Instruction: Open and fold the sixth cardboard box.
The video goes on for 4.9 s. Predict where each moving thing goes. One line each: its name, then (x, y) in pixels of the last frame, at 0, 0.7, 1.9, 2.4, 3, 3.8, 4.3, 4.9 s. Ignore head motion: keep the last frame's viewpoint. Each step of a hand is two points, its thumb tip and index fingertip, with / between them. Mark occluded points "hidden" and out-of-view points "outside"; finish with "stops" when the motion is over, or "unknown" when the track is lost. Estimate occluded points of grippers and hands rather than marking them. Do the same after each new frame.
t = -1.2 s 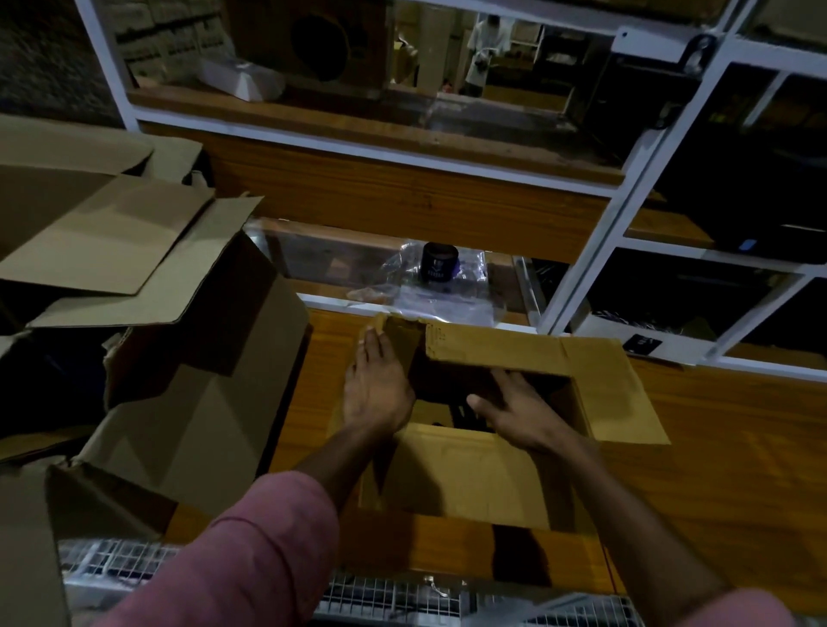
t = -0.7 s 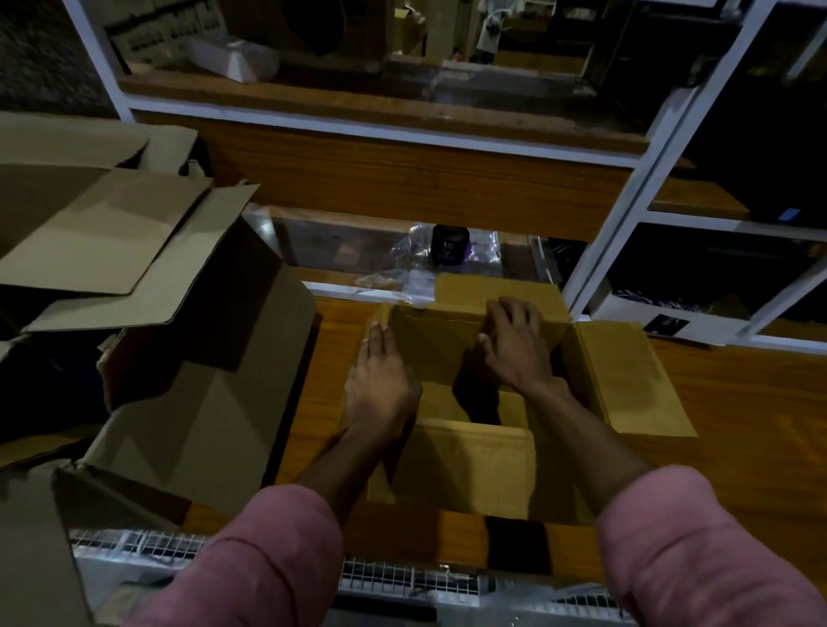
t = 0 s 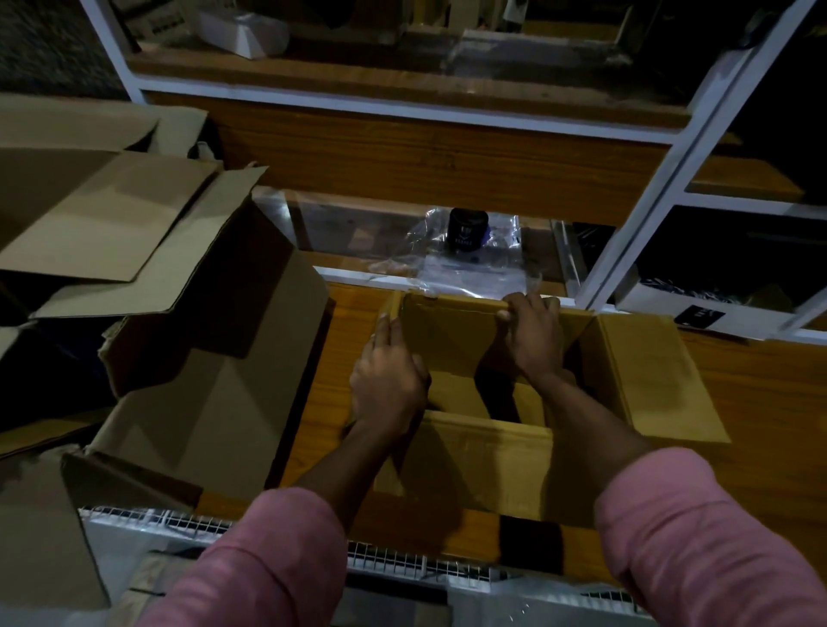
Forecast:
small yellow-brown cardboard box: (488, 398) (499, 397) (497, 397) (483, 395) (482, 380) (235, 106) outside outside
left hand: (414, 351)/(393, 314) (415, 350)/(394, 314) (404, 357)/(395, 345) (419, 489)/(392, 387) (401, 436)/(383, 352) (79, 309)/outside unknown
right hand: (511, 318)/(507, 304) (527, 416)/(530, 435) (550, 467)/(602, 415) (521, 496)/(590, 428) (534, 473)/(618, 406) (482, 350)/outside unknown

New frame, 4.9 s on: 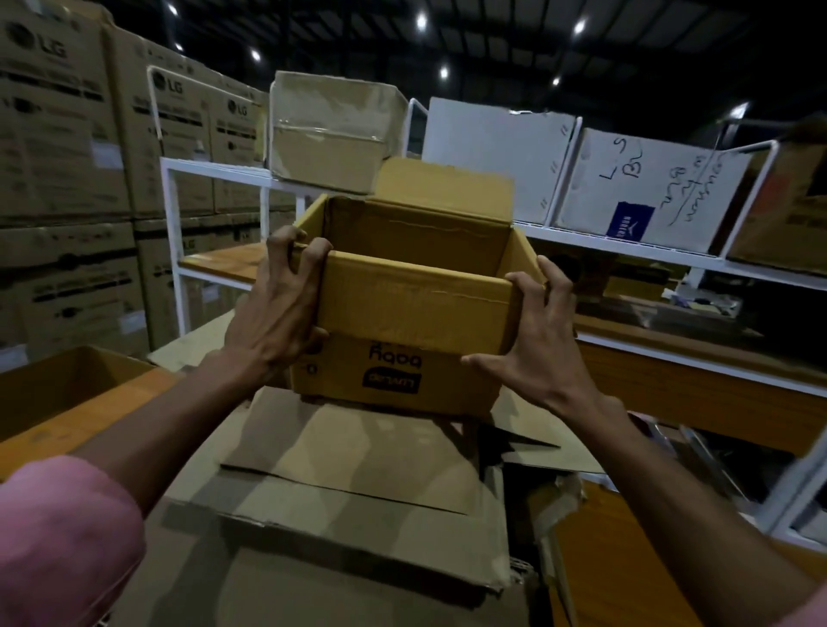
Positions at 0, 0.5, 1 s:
small yellow-brown cardboard box: (407, 297) (400, 315) (398, 379)
left hand: (319, 342)/(326, 254) (312, 364)/(314, 286) (318, 413)/(324, 393)
right hand: (464, 358)/(509, 273) (443, 384)/(484, 305) (453, 423)/(463, 417)

